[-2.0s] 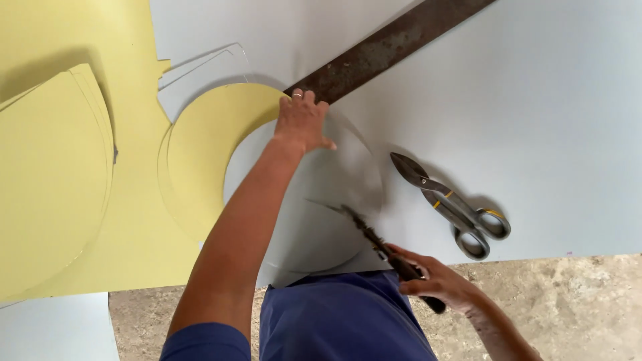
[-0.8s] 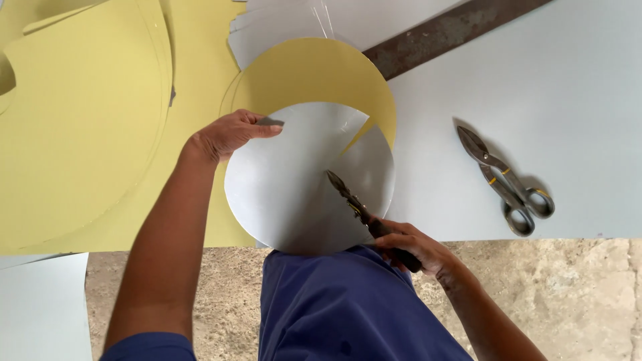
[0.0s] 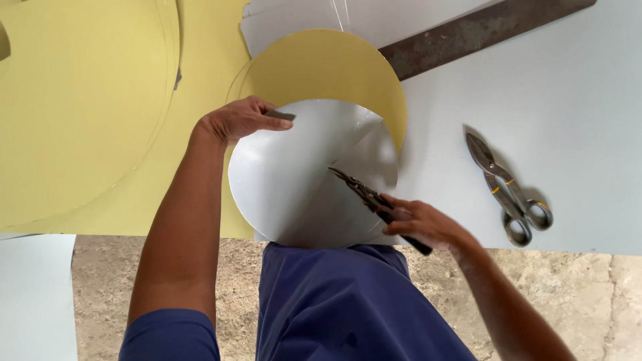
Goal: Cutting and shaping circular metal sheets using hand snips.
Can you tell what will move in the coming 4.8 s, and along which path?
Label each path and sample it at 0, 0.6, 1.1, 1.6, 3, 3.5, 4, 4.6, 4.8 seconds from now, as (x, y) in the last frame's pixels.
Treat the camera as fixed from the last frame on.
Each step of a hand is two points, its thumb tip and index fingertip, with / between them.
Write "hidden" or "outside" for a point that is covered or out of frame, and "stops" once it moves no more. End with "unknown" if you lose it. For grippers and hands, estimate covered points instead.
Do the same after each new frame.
grey slit metal disc: (314, 173) (320, 168) (321, 169) (317, 172) (299, 173) (295, 199) (290, 207) (291, 203) (293, 202)
red and black handled aviation snips: (376, 205) (373, 201) (377, 206) (374, 219) (361, 204) (358, 211) (357, 206) (358, 200) (358, 200)
left hand: (287, 126)/(285, 128) (317, 116)/(315, 90) (350, 153)/(354, 146) (344, 160)/(342, 160) (257, 222)/(222, 234) (287, 257)/(283, 251) (291, 265)/(284, 262) (292, 262)/(287, 257) (293, 261)/(289, 257)
right hand: (388, 230)/(381, 196) (382, 232)/(377, 193) (384, 232)/(379, 195) (384, 230)/(378, 234) (373, 229)/(366, 213) (376, 226)/(374, 222) (378, 221)/(381, 219) (373, 218)/(371, 209) (375, 216)/(371, 211)

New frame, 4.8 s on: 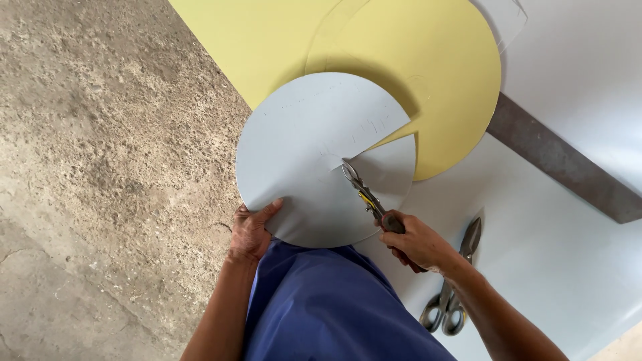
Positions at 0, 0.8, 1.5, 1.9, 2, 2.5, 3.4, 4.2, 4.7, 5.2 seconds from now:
grey slit metal disc: (326, 160) (323, 167) (326, 165) (330, 164) (331, 165) (338, 153) (359, 138) (336, 131) (316, 220) (299, 228)
red and black handled aviation snips: (378, 212) (381, 214) (385, 209) (384, 211) (386, 211) (388, 207) (397, 203) (386, 221) (379, 273) (349, 280)
left hand: (278, 203)/(276, 197) (279, 200)/(276, 190) (279, 194)/(277, 186) (280, 188)/(280, 180) (280, 188)/(280, 179) (288, 151)/(276, 140) (358, 176)/(355, 121) (279, 161)/(275, 153) (269, 244)/(272, 235) (259, 273)/(254, 261)
right hand: (381, 237)/(376, 229) (390, 234)/(376, 229) (394, 238)/(386, 231) (392, 237)/(381, 230) (391, 236)/(382, 230) (391, 240)/(384, 231) (400, 218)/(386, 219) (390, 239)/(376, 249) (380, 296)/(376, 285) (353, 305)/(348, 299)

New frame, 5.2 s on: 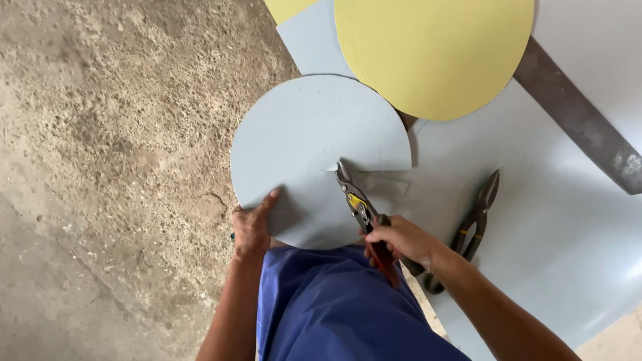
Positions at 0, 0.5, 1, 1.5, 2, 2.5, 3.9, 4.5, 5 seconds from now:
red and black handled aviation snips: (367, 217) (367, 210) (371, 206) (372, 207) (364, 217) (362, 210) (369, 203) (372, 209) (379, 207)
left hand: (276, 198)/(268, 191) (274, 193)/(265, 186) (274, 196)/(267, 191) (273, 194)/(269, 191) (284, 205)/(280, 204) (281, 194)/(276, 189) (277, 190)/(271, 184) stops
right hand: (370, 238)/(361, 239) (370, 228)/(375, 241) (375, 223)/(380, 237) (376, 223)/(385, 239) (361, 233)/(365, 245) (357, 224)/(357, 240) (369, 217)/(372, 231) (375, 223)/(371, 232) (383, 223)/(389, 235)

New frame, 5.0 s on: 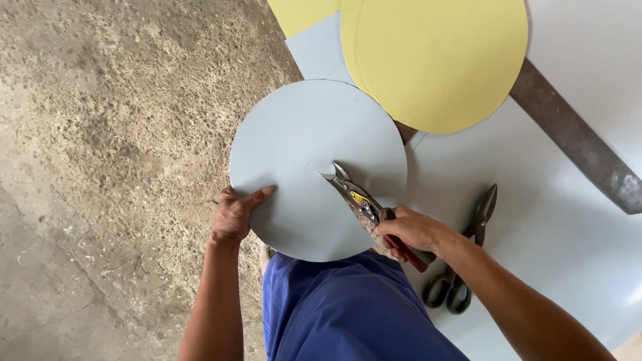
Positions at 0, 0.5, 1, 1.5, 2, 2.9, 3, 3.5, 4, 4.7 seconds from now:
red and black handled aviation snips: (373, 213) (374, 208) (353, 219) (357, 214) (362, 214) (376, 213) (380, 213) (354, 219) (358, 216) (367, 216)
left hand: (270, 193)/(266, 187) (272, 192)/(268, 188) (260, 197)/(251, 187) (268, 203)/(260, 196) (268, 206)/(264, 199) (268, 196)/(265, 187) (266, 191)/(262, 185) (255, 188)/(252, 180) (254, 190)/(251, 183) (258, 185)/(255, 175)
right hand: (376, 229)/(382, 241) (380, 224)/(386, 237) (350, 238)/(355, 251) (356, 227)/(358, 242) (365, 227)/(364, 241) (378, 228)/(386, 240) (379, 228)/(390, 241) (355, 232)/(354, 243) (356, 230)/(363, 243) (367, 230)/(372, 241)

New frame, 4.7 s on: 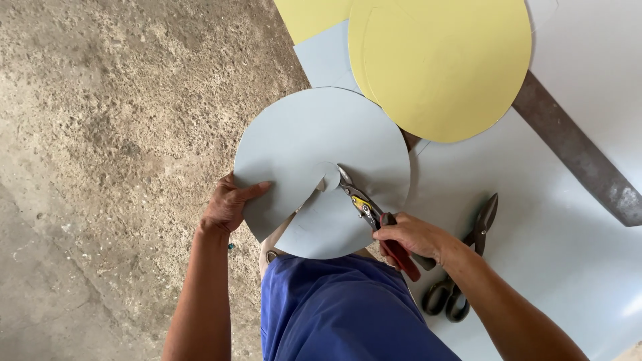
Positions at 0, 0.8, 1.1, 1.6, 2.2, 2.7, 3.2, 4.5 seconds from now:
grey slit metal disc: (322, 172) (312, 159) (309, 163) (310, 165) (318, 170) (320, 166) (325, 158) (333, 160)
red and black handled aviation snips: (376, 219) (350, 219) (347, 221) (353, 220) (363, 223) (369, 222) (357, 223) (371, 228)
left hand: (267, 186)/(264, 175) (312, 173)/(313, 179) (313, 174)/(314, 181) (315, 180)/(312, 190) (319, 184)/(314, 195) (319, 182)/(315, 193) (331, 175)/(331, 184) (331, 180)/(329, 194)
right hand: (376, 234)/(381, 245) (342, 232)/(345, 245) (340, 235)/(341, 243) (349, 234)/(353, 249) (361, 237)/(368, 252) (367, 240)/(378, 253) (353, 238)/(352, 256) (368, 245)/(372, 255)

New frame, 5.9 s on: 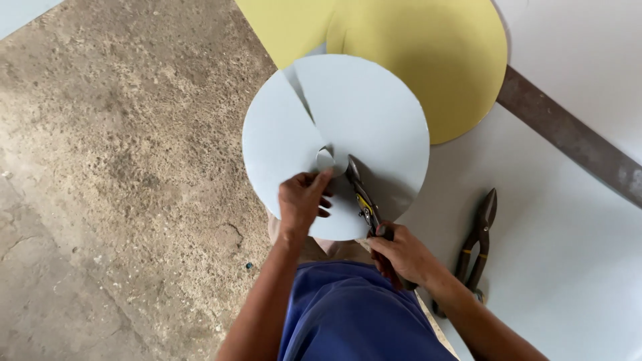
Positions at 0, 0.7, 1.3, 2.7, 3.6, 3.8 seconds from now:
grey slit metal disc: (336, 147) (335, 156) (343, 157) (360, 150) (371, 143) (371, 145)
left hand: (331, 174)/(331, 183) (336, 176)/(340, 185) (339, 179)/(340, 189) (350, 171)/(353, 185) (356, 161)/(361, 173) (357, 162)/(362, 174)
right hand: (369, 241)/(374, 249) (365, 239)/(361, 253) (375, 244)/(374, 250) (380, 239)/(374, 251) (373, 234)/(366, 246) (376, 234)/(372, 246)

